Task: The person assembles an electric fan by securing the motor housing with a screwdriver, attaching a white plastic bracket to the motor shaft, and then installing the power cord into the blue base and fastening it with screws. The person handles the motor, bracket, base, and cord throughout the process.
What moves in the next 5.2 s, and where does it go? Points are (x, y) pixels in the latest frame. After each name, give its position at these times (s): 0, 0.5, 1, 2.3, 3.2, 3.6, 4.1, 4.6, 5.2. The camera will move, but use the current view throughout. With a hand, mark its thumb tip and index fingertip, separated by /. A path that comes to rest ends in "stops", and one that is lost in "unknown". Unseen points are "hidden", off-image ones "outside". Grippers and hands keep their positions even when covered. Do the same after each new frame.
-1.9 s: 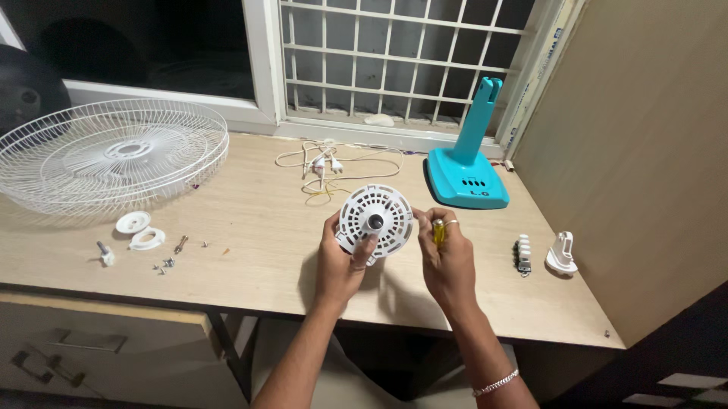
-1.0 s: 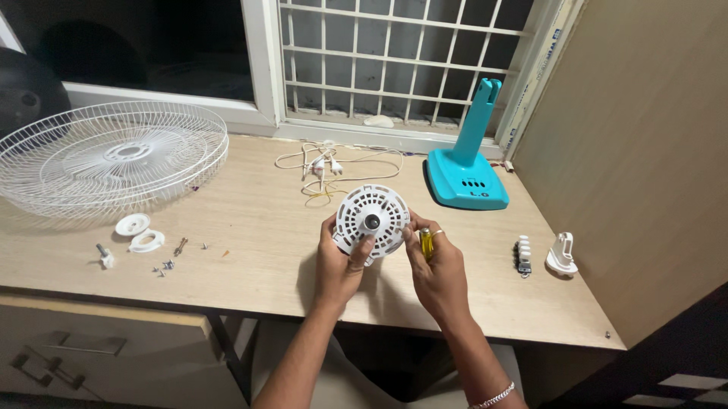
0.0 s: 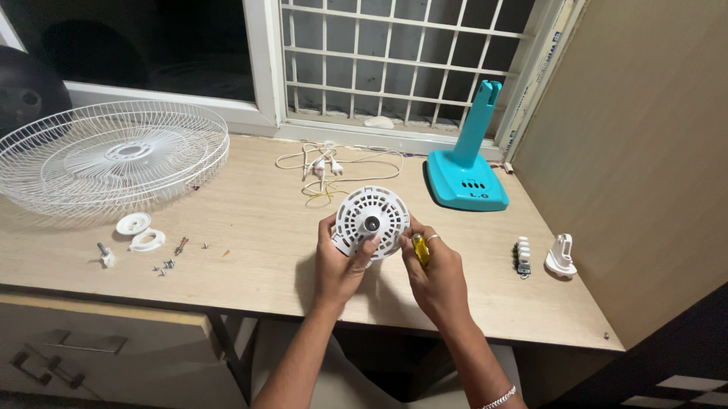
yellow screwdriver: (421, 250) (421, 251) (409, 255) (420, 252) (413, 257) (430, 250) (428, 247) (451, 251) (421, 263)
left hand: (373, 241)/(348, 217) (375, 242)/(348, 219) (381, 241)/(347, 216) (390, 246)/(350, 217) (387, 242)/(351, 218) stops
right hand: (403, 240)/(404, 235) (403, 240)/(406, 233) (394, 248)/(398, 238) (401, 244)/(404, 238) (400, 250)/(404, 239) (401, 246)/(421, 227) (397, 243)/(417, 222) (441, 242)/(440, 230) (421, 270)/(431, 259)

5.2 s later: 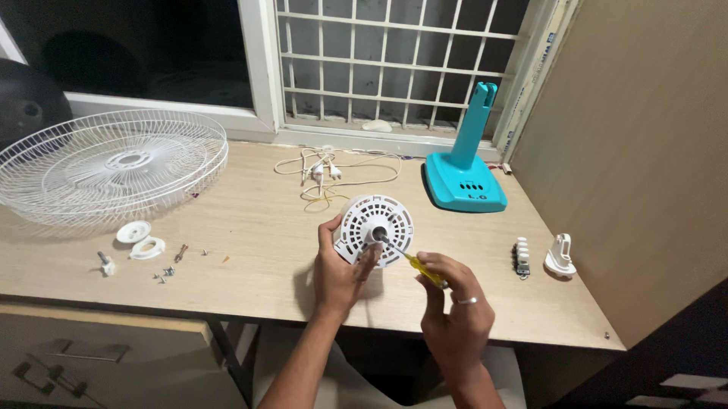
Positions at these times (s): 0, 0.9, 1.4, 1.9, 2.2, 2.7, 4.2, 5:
yellow screwdriver: (419, 266) (412, 254) (409, 248) (413, 246) (417, 244) (412, 249) (415, 258) (454, 257)
right hand: (419, 273)/(428, 262) (414, 269)/(418, 242) (414, 256)/(420, 230) (405, 249)/(423, 220) (409, 249)/(423, 224) (420, 256)/(429, 233) (419, 264)/(432, 234) (449, 258)/(466, 247)

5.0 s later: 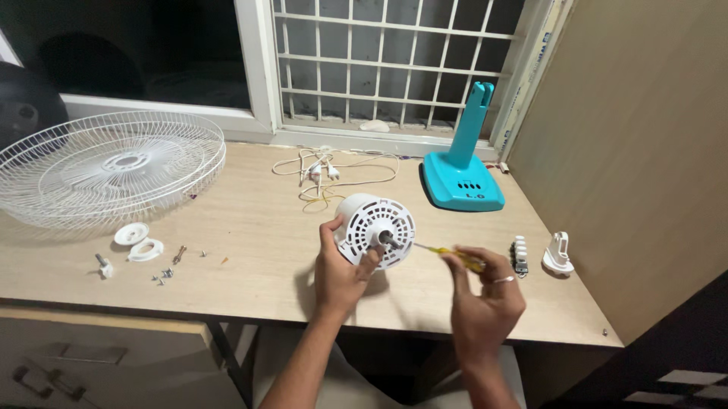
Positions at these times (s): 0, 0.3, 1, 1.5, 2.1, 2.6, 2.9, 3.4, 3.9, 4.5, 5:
white fan motor housing: (375, 231) (382, 236) (390, 240) (396, 241) (373, 236) (373, 236) (373, 236) (373, 236) (393, 240) (388, 240) (372, 235)
yellow screwdriver: (452, 254) (465, 274) (463, 277) (475, 280) (488, 278) stops
small metal screw: (604, 332) (604, 332) (604, 332) (604, 332) hidden hidden hidden hidden hidden (447, 255) hidden
left hand: (383, 249)/(344, 222) (391, 258)/(351, 224) (400, 277)/(371, 225) (401, 284)/(369, 229) (525, 321)/(515, 295) (525, 320)/(517, 301) (516, 316)/(511, 295) (449, 278)/(444, 254) (421, 318)/(424, 288) (396, 237)/(403, 240) (374, 179)/(372, 188)
right hand: (447, 256)/(463, 246) (467, 276)/(477, 274) (463, 276)/(469, 272) (458, 271)/(465, 263) (555, 292)/(572, 297) (567, 296)/(574, 305) (582, 305)/(590, 312) (585, 306)/(587, 311) (476, 275)/(471, 266) (447, 260)/(437, 262) (432, 259)/(423, 262)

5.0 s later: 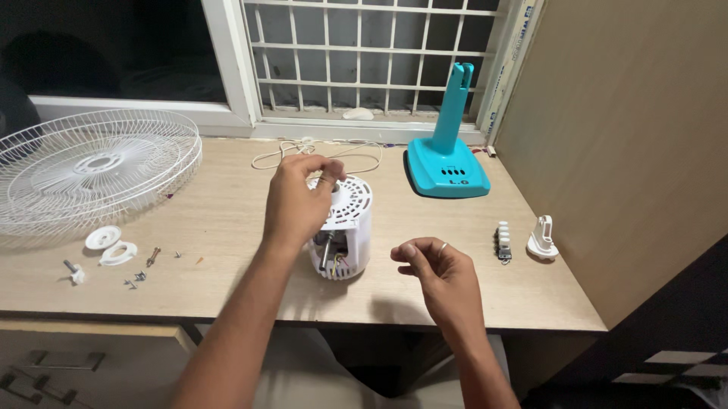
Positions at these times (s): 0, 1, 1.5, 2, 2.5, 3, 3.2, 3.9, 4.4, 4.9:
white fan motor housing: (340, 225) (340, 227) (338, 229) (339, 234) (340, 241) (345, 242) (344, 248) (343, 253) (346, 260) (353, 262)
left hand: (342, 166)/(341, 175) (318, 225)/(305, 261) (321, 240)/(330, 276) (293, 245)/(294, 244) (317, 208)/(279, 208) (344, 197)/(349, 212) (339, 214)/(341, 223) (343, 246)/(344, 259) (346, 256)/(349, 265) (366, 265)/(364, 271)
right hand: (406, 246)/(398, 250) (402, 229)/(394, 237) (371, 253)/(373, 264) (390, 226)/(381, 238) (383, 250)/(376, 264) (383, 258)/(379, 270) (402, 256)/(392, 270) (396, 265)/(390, 256) (392, 272)/(387, 261) (390, 277)/(384, 264)

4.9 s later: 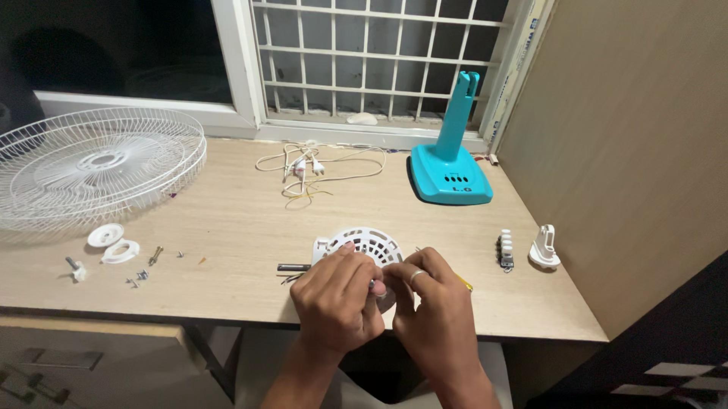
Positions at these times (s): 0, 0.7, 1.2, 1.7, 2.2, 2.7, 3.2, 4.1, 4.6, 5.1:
white fan motor housing: (358, 268) (360, 264) (358, 257) (357, 236) stops
yellow screwdriver: (457, 277) (457, 277) (457, 277) (457, 277) (457, 277) (457, 277) (443, 272) (420, 290) (419, 288) (413, 288)
left hand: (372, 271)/(369, 277) (370, 267)/(369, 270) (372, 267)/(374, 263) (376, 264)/(373, 261) (374, 262)/(372, 264) (374, 261)/(372, 262) (377, 260)/(371, 264) (375, 261)/(377, 264) stops
right hand: (394, 284)/(388, 271) (394, 282)/(391, 265) (390, 272)/(392, 262) (387, 265)/(389, 247) (384, 267)/(381, 255) (384, 266)/(386, 251) (436, 279)/(448, 263) (415, 290)/(414, 273) (412, 292)/(413, 271) (403, 289)/(412, 279)

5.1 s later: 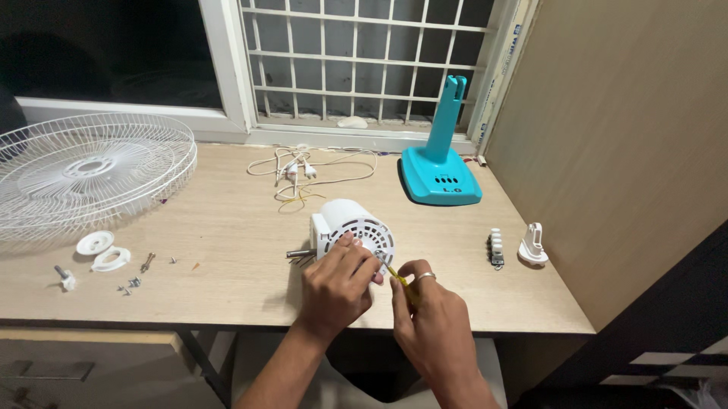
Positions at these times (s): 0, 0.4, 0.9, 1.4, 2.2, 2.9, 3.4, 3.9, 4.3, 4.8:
yellow screwdriver: (405, 284) (406, 281) (409, 281) (407, 279) (404, 281) (410, 282) (411, 284) (414, 287) stops
right hand: (395, 287)/(404, 277) (392, 284)/(404, 262) (404, 284)/(405, 275) (395, 278)/(403, 268) (393, 282)/(405, 275) (401, 266)/(408, 277) (400, 270)/(406, 271) (401, 275)/(406, 281) (398, 266)/(404, 272) (404, 265)/(410, 273)

